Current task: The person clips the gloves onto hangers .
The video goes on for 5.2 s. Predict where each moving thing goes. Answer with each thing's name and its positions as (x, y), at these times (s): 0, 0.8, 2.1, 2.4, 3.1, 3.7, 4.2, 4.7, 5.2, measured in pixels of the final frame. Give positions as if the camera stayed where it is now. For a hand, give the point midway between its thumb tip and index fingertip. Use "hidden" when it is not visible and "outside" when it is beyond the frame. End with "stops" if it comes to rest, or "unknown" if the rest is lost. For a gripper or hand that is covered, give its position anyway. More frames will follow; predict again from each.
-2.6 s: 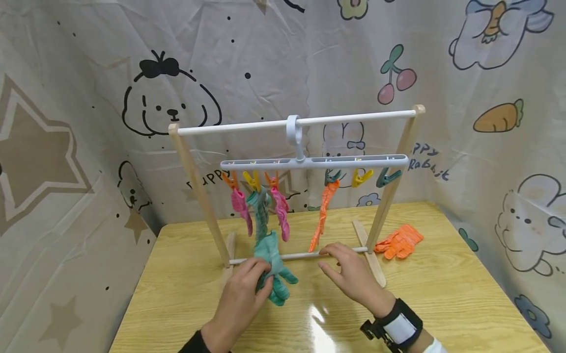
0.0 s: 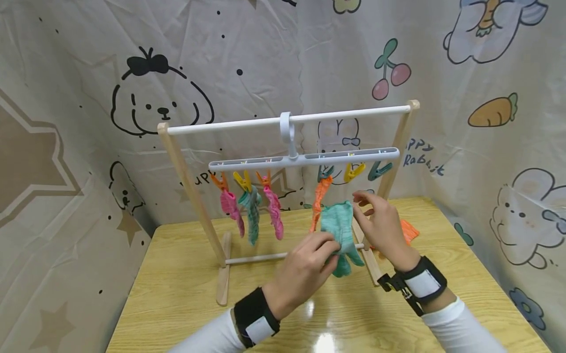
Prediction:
teal glove: (341, 236) (335, 240) (337, 224) (336, 217) (325, 214) (324, 211) stops
pale blue clip hanger: (302, 160) (302, 160) (297, 162) (297, 163) (294, 166) stops
left hand: (332, 250) (329, 256) (329, 238) (326, 237) (317, 236) (316, 233) (317, 230) stops
right hand: (343, 199) (339, 172) (340, 169) (338, 171) (340, 177) stops

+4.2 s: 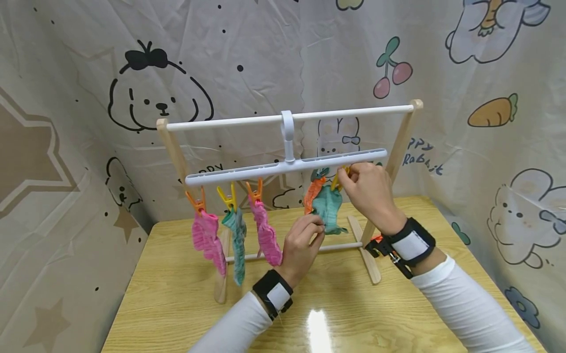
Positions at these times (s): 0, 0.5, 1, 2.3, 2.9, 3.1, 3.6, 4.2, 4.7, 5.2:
left hand: (317, 228) (316, 226) (319, 226) (320, 228) (319, 233) (317, 235) (307, 245) (301, 246) (296, 253) (293, 259)
right hand: (340, 179) (339, 179) (338, 178) (336, 177) (337, 176) (337, 176) (337, 178) (335, 199) (332, 220) (324, 237)

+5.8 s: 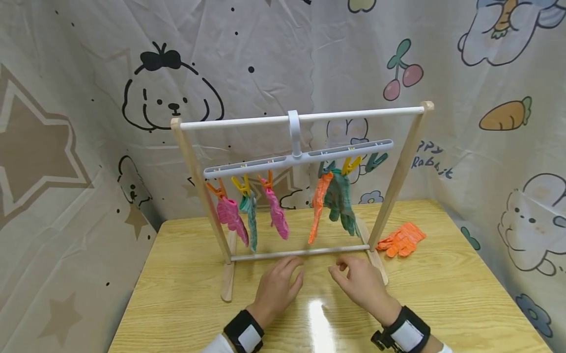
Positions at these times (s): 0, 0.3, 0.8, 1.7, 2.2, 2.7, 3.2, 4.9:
left hand: (297, 264) (298, 266) (299, 272) (313, 280) (327, 280) (337, 284) stops
right hand: (324, 264) (323, 276) (328, 282) (342, 277) (357, 263) (373, 254) (386, 228) (392, 245)

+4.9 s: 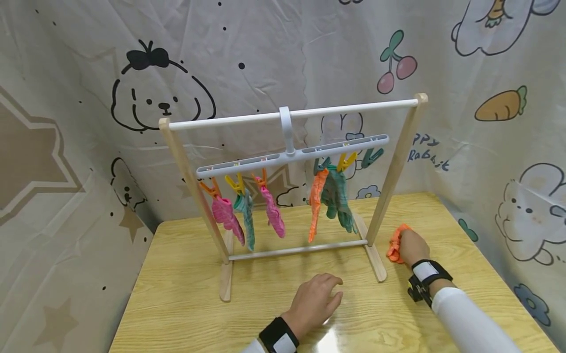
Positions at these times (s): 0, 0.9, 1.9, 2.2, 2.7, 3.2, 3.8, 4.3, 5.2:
orange glove: (398, 244) (404, 258) (405, 279) (400, 286) (395, 281) (390, 262) (384, 250) (380, 241) (378, 242)
left hand: (334, 283) (332, 285) (330, 283) (331, 277) (334, 268) (341, 259) (346, 244) (360, 227) (367, 187)
right hand: (390, 240) (396, 253) (396, 274) (391, 279) (387, 274) (382, 259) (375, 247) (372, 240) (369, 235)

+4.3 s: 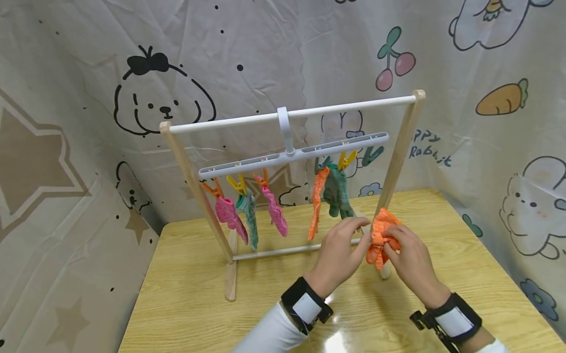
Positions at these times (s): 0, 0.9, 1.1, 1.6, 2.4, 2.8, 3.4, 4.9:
left hand: (361, 225) (367, 185) (364, 177) (364, 166) (374, 166) (380, 166) (383, 179) (380, 184)

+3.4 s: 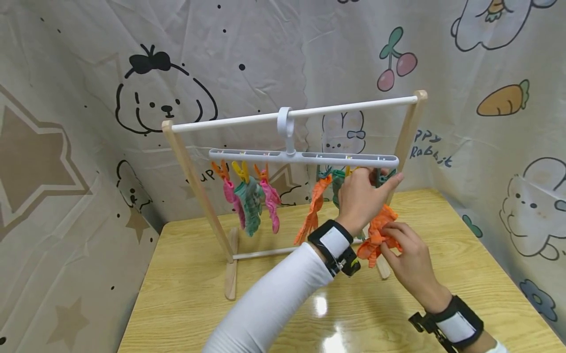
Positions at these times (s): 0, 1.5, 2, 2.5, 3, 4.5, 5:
orange glove: (378, 234) (376, 236) (378, 230) (379, 224) stops
left hand: (384, 179) (381, 184) (378, 184) (378, 184) (376, 186) (382, 190) (379, 192)
right hand: (372, 235) (370, 234) (372, 230) (371, 223) (374, 217) stops

